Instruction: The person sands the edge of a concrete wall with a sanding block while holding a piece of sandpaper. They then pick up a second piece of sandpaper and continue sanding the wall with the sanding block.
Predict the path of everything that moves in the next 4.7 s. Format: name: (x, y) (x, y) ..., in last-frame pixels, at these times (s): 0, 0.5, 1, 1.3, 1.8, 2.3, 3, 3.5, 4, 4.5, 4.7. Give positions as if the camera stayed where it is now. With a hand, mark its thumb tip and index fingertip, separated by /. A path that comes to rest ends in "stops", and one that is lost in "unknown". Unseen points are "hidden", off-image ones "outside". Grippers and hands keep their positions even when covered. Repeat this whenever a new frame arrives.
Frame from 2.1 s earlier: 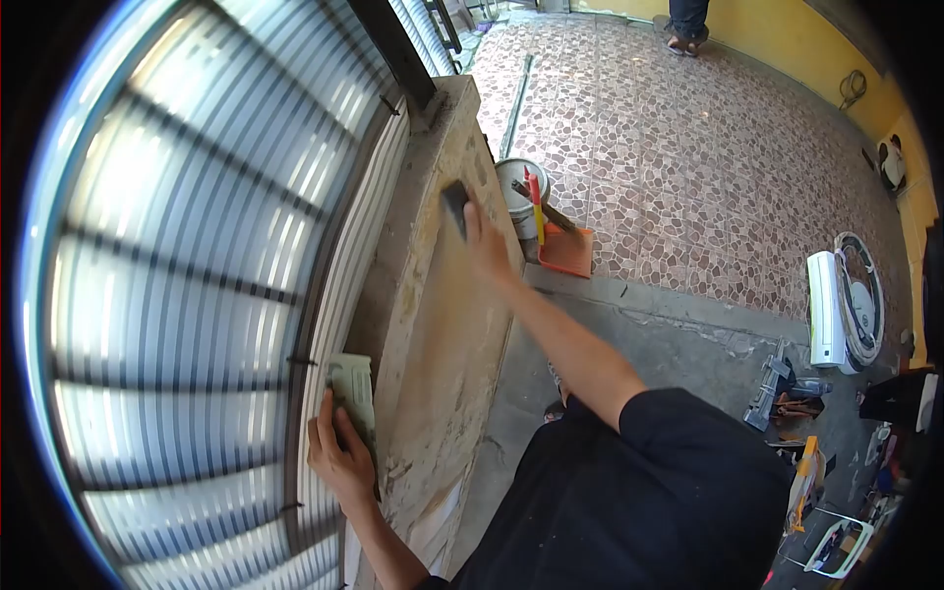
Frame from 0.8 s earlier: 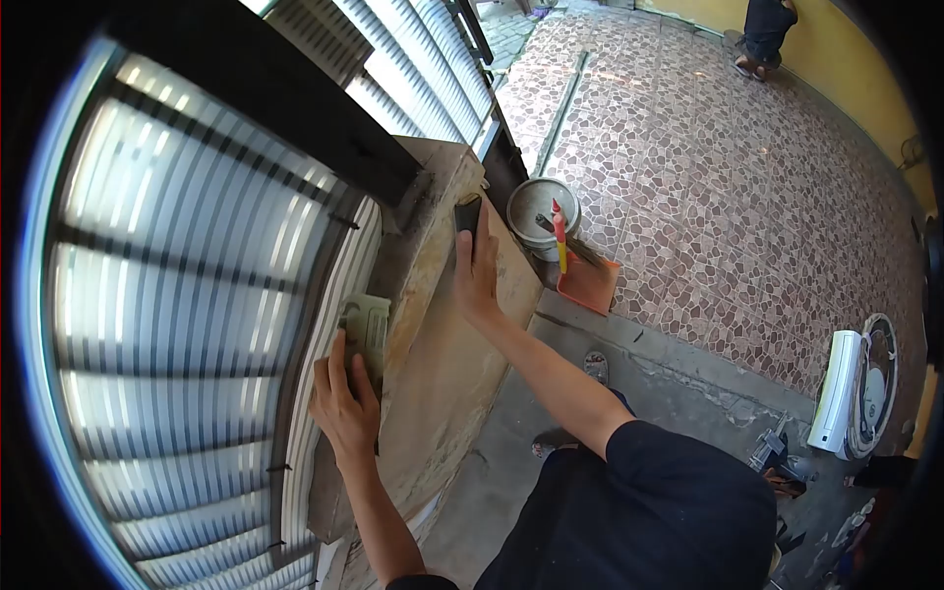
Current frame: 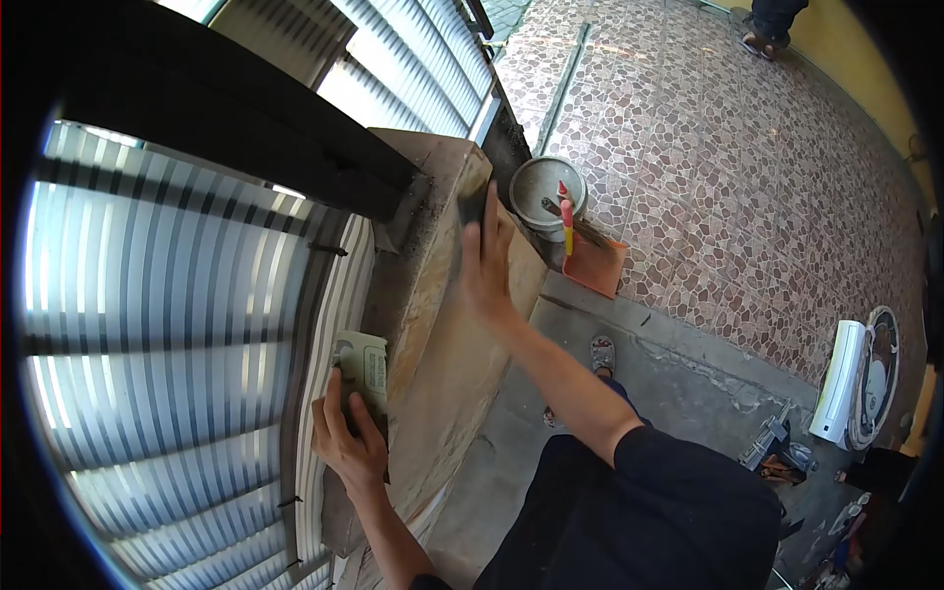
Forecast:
dark sanding block: (474, 211) (495, 167) (472, 198) (480, 162) (486, 156) (481, 174) (464, 244) (464, 239) (443, 284) (442, 289) (489, 151)
right hand: (469, 225)/(495, 183) (471, 203)/(498, 161) (474, 211)/(497, 173) (472, 189)/(504, 147) (477, 182)/(504, 144) (473, 199)/(501, 161) (461, 255)/(485, 210) (462, 250)/(488, 207) (444, 292)/(465, 246) (441, 298)/(470, 251) (471, 179)/(502, 142)

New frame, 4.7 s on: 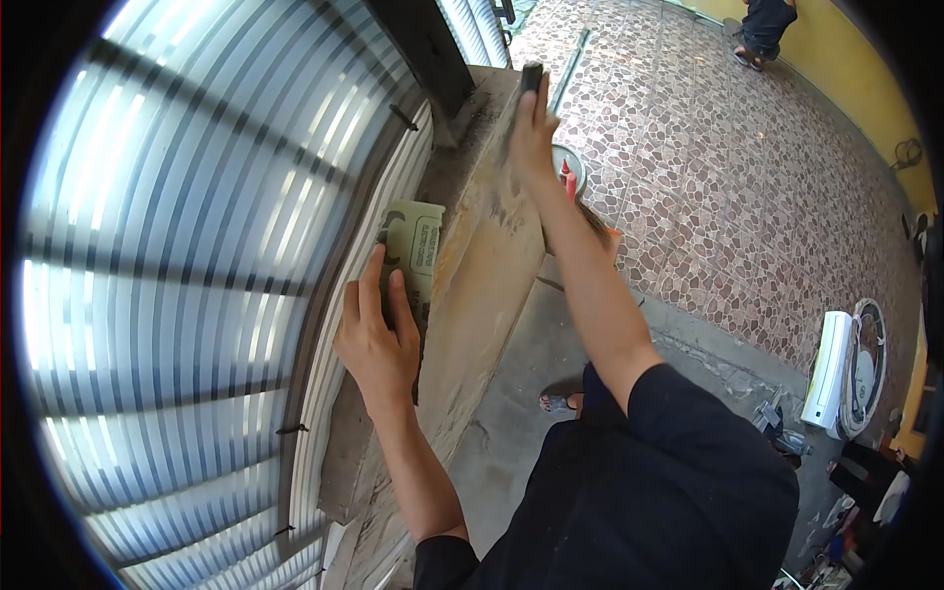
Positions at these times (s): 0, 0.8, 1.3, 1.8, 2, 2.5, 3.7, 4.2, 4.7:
dark sanding block: (529, 88) (477, 213) (477, 218) (495, 176) (500, 167) (513, 152) (523, 119) (504, 165) (500, 184)
right hand: (515, 107)/(538, 86) (476, 216)/(499, 173) (477, 222)/(499, 179) (491, 180)/(518, 142) (491, 183)/(515, 144) (506, 161)/(528, 127) (519, 125)/(540, 101) (502, 161)/(528, 125) (499, 173)/(525, 139)

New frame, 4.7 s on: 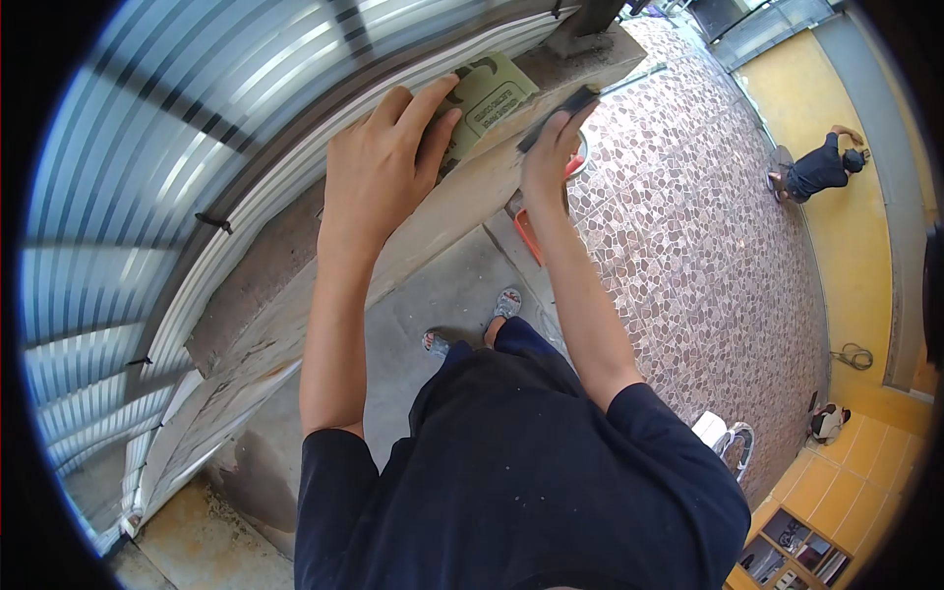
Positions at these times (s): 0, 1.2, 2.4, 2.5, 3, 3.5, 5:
dark sanding block: (559, 117) (640, 69) (577, 99) (623, 76) (623, 141) (611, 133) (637, 72)
right hand: (571, 107)/(603, 100) (624, 73)/(651, 75) (570, 102)/(611, 91) (609, 81)/(644, 77) (641, 138)/(623, 127) (630, 126)/(595, 121) (655, 74)/(661, 76)

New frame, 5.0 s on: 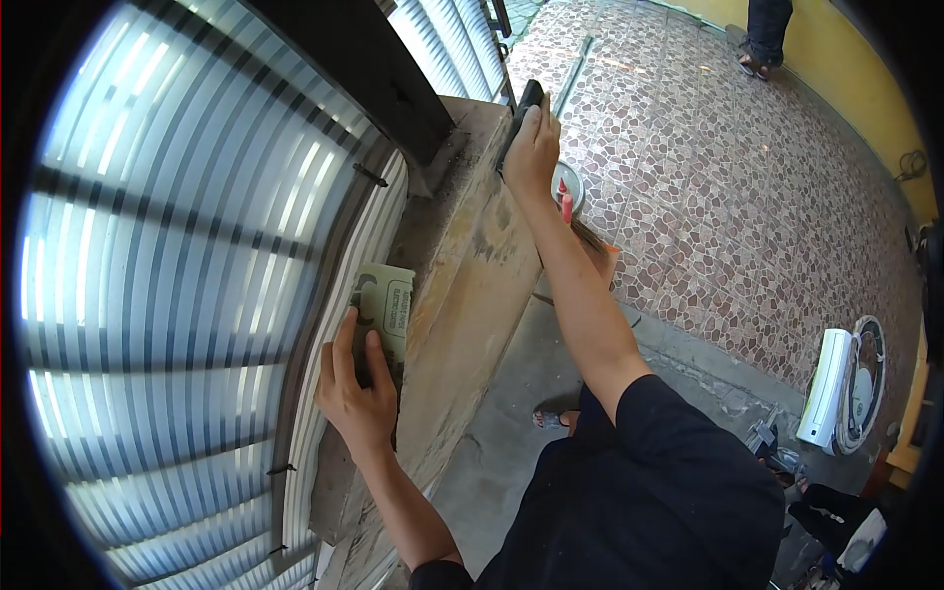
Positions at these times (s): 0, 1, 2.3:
dark sanding block: (521, 121) (497, 168) (571, 144)
right hand: (532, 113)/(547, 100) (503, 149)/(531, 121) (576, 120)/(543, 128)

